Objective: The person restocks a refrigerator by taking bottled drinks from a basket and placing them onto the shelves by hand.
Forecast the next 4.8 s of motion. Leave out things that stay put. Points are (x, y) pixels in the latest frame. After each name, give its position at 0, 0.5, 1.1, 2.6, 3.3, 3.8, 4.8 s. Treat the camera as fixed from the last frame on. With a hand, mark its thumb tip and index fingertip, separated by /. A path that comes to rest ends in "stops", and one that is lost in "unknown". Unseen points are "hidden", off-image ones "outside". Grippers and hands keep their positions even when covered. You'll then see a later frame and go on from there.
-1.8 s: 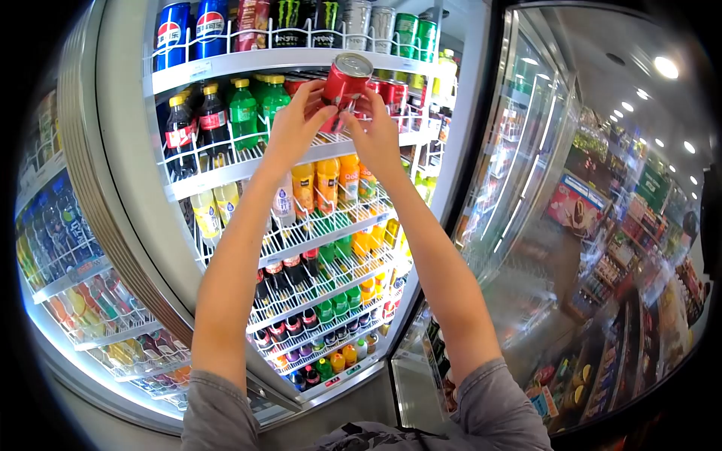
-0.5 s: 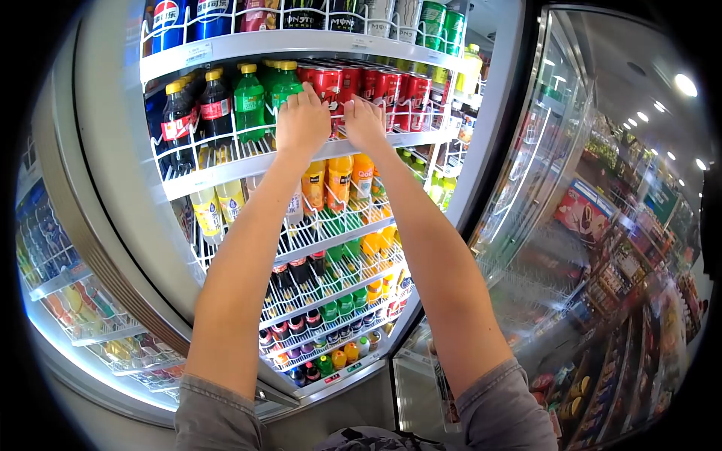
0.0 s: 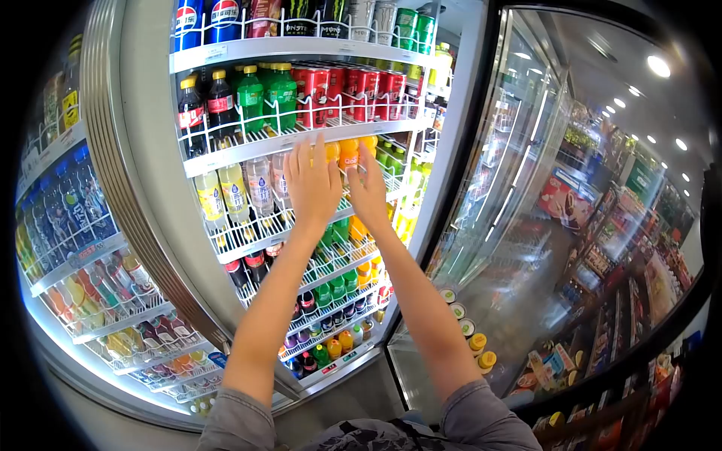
left hand: (331, 163)/(321, 136) (353, 284)/(340, 260) (353, 436)/(338, 421) unknown
right hand: (349, 171)/(361, 145) (407, 274)/(409, 252) (426, 407)/(408, 402) outside outside outside outside

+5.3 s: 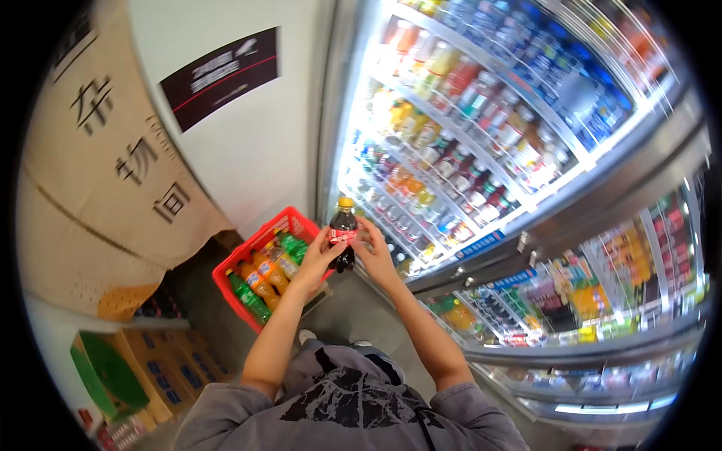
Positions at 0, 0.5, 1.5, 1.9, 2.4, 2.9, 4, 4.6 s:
cola bottle with yellow cap: (343, 236) (491, 263) (486, 289) (475, 312) (477, 378) outside (561, 419) (618, 335)
glass refrigerator door: (575, 282) (575, 282) (619, 298) (595, 316) (583, 358) (572, 441) (647, 387) (647, 387)
left hand: (343, 243)/(335, 226) (487, 278)/(482, 248) (482, 304)/(482, 274) (467, 327)/(472, 295) (466, 390)/(483, 358) outside/(492, 435) (552, 415)/(564, 406) (612, 331)/(614, 324)
right hand: (353, 241)/(358, 217) (501, 276)/(513, 259) (520, 256)/(515, 278) (521, 305)/(499, 318) (501, 395)/(480, 397) outside (553, 427)/(562, 421) (616, 344)/(618, 338)

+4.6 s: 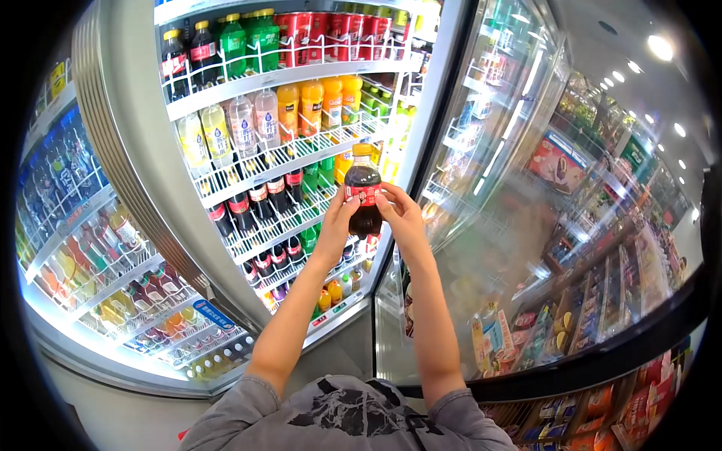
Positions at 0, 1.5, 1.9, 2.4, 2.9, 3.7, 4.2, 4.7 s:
cola bottle with yellow cap: (363, 193) (204, 29) (202, 48) (205, 55) (203, 56) (203, 56) (203, 56) hidden
left hand: (353, 200)/(354, 184) (207, 44)/(188, 36) (202, 58)/(188, 53) (227, 101)/(206, 79) (269, 139)/(259, 112) (337, 334)/(336, 319) (218, 408)/(213, 394) (172, 429)/(165, 418)
right hand: (378, 197)/(378, 183) (211, 48)/(220, 23) (206, 62)/(218, 50) (208, 68)/(221, 55) (296, 139)/(296, 120) (397, 309)/(381, 290) (266, 388)/(247, 379) (181, 406)/(171, 397)

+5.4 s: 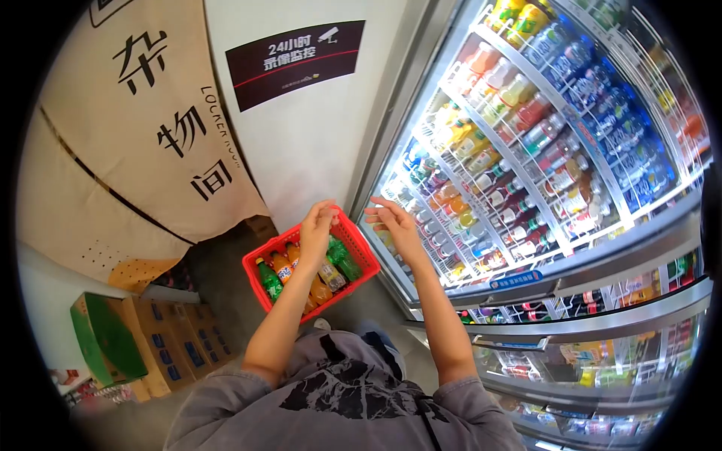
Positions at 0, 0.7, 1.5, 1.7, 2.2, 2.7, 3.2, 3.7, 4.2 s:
small green Sprite bottle: (338, 253) (338, 253) (328, 246) (331, 245) (328, 248) (371, 255) (492, 292) (518, 317) (504, 329)
glass refrigerator door: (575, 350) (575, 350) (575, 350) (575, 350) (575, 350) (575, 350) (575, 350) (610, 336) (603, 335)
left hand: (328, 210)/(335, 202) (320, 242)/(317, 235) (327, 256)/(324, 249) (328, 258)/(324, 252) (334, 262)/(321, 243) (378, 273)/(368, 247) (502, 316)/(501, 285) (524, 345)/(528, 316) (509, 358)/(515, 328)
right hand: (381, 210)/(372, 200) (339, 226)/(336, 219) (324, 249)/(333, 237) (327, 249)/(337, 235) (323, 258)/(340, 239) (375, 268)/(384, 250) (513, 312)/(518, 298) (564, 306)/(547, 311) (552, 300)/(544, 306)

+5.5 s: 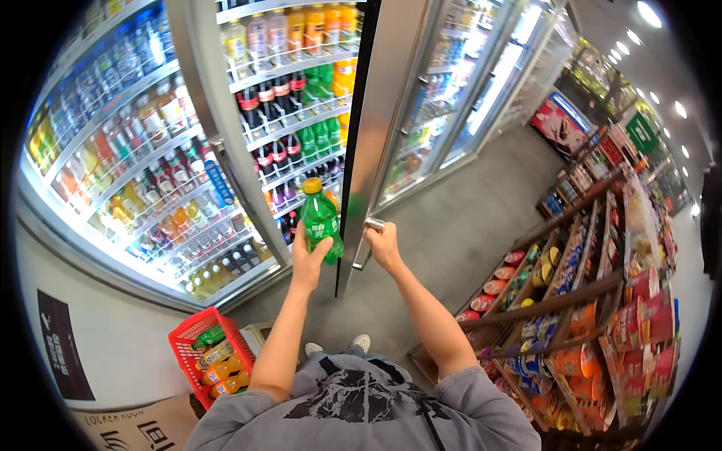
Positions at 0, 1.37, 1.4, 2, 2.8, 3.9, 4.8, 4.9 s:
small green Sprite bottle: (320, 221) (428, 172) (422, 167) (335, 34) outside outside outside outside
glass refrigerator door: (384, 130) (485, 77) stops
left hand: (329, 239)/(315, 215) (424, 178)/(420, 165) (416, 172)/(412, 160) (332, 41)/(322, 30) outside outside outside outside
right hand: (368, 232)/(366, 237) (437, 180)/(441, 168) (431, 175)/(435, 163) (347, 39)/(345, 34) outside outside outside outside

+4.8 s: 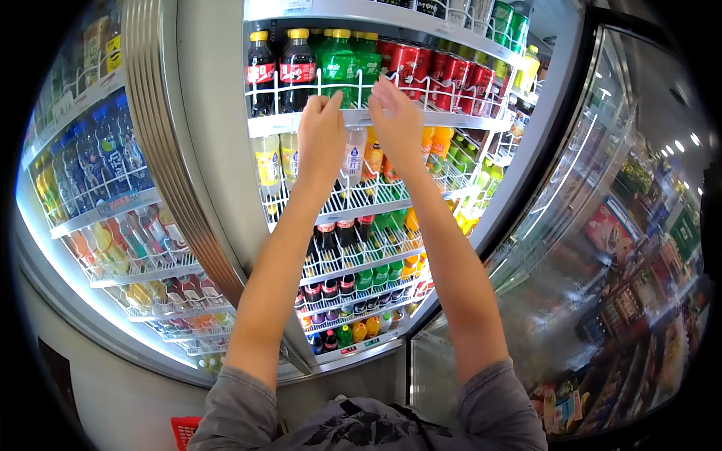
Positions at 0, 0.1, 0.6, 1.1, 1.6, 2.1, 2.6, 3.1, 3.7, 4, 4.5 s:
left hand: (340, 113)/(339, 96) (351, 125)/(354, 107) (392, 259)/(403, 241) (331, 424)/(340, 413) outside outside/(141, 450) outside outside outside outside outside
right hand: (373, 100)/(383, 82) (388, 126)/(397, 107) (425, 256)/(414, 236) (398, 400)/(377, 391) (234, 437)/(218, 428) (162, 422)/(159, 421) (143, 436)/(144, 439) (173, 442)/(174, 443) outside/(213, 447) outside/(214, 449) outside/(205, 450)

